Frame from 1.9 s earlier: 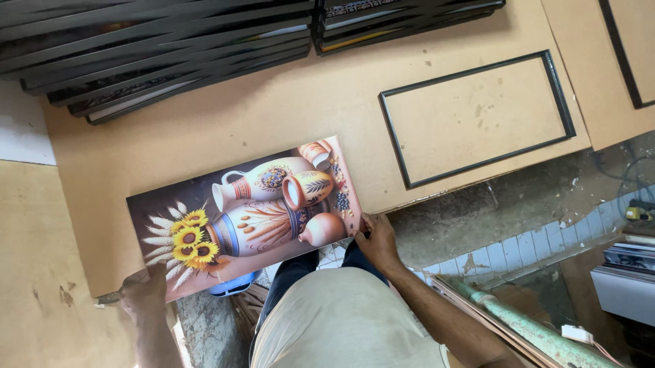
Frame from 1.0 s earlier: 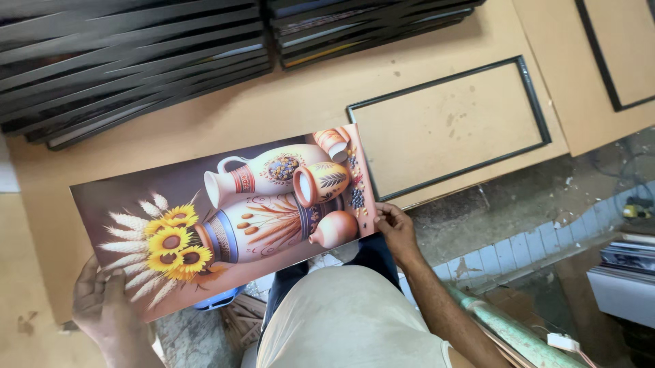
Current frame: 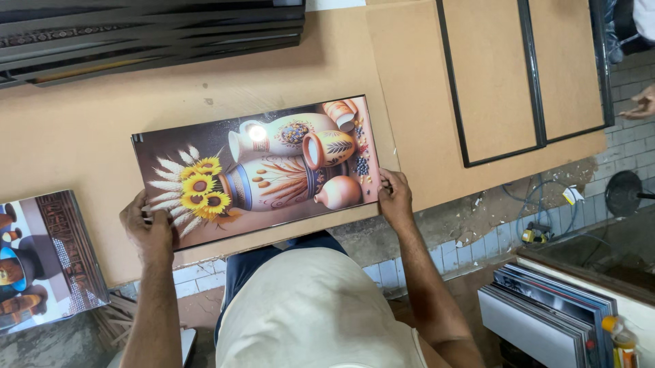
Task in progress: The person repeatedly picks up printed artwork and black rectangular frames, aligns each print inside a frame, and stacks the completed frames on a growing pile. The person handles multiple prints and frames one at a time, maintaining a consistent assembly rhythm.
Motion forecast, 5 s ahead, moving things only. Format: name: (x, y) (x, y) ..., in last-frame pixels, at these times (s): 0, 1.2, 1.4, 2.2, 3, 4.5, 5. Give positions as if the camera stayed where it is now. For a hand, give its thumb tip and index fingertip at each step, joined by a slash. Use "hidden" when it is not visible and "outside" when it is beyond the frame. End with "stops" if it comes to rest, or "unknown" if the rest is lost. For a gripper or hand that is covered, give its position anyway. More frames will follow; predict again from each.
sunflower and pottery print: (264, 170) (262, 170) (259, 169) (256, 163) (252, 163) (250, 175) (244, 174)
black rectangular frame: (262, 172) (261, 170) (259, 170) (257, 164) (253, 164) (250, 176) (244, 174)
left hand: (160, 211)/(146, 190) (170, 246)/(162, 242) (169, 244)/(162, 241) (156, 237)/(146, 235) (140, 243)/(148, 237) (147, 241)/(154, 234) (144, 242)/(145, 236)
right hand: (382, 187)/(378, 167) (377, 193)/(378, 187) (375, 191)/(377, 186) (380, 182)/(378, 176) (386, 179)/(374, 169) (368, 190)/(362, 186) (363, 191)/(361, 186)

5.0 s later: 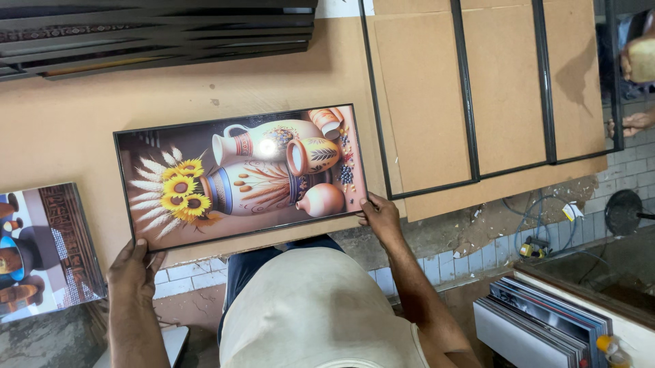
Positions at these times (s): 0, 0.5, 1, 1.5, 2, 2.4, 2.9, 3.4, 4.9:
sunflower and pottery print: (246, 176) (246, 173) (253, 178) (250, 174) (253, 173) (250, 175) (243, 164) outside outside
black rectangular frame: (246, 176) (246, 173) (253, 178) (250, 174) (253, 173) (251, 175) (243, 164) outside outside
left hand: (143, 239)/(145, 232) (146, 230)/(141, 233) (149, 173)/(116, 143) (208, 178)/(161, 148) (266, 231)/(250, 199) (155, 237)/(111, 231) (72, 233)/(75, 216) outside outside
right hand: (362, 198)/(361, 192) (340, 101)/(341, 95) (337, 104)/(339, 104) (329, 118)/(326, 101) (249, 156)/(251, 107) (313, 198)/(341, 173) (377, 195)/(372, 185) (483, 54)/(480, 10) outside

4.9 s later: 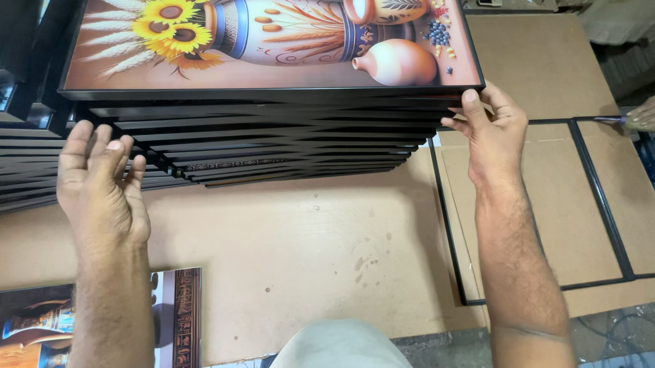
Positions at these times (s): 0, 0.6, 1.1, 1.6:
left hand: (118, 146)/(83, 124) (139, 160)/(120, 139) (166, 167)/(154, 149) (188, 286)/(180, 276)
right hand: (466, 92)/(464, 80) (469, 91)/(465, 87) (470, 84)/(469, 82) (448, 229)/(478, 223)

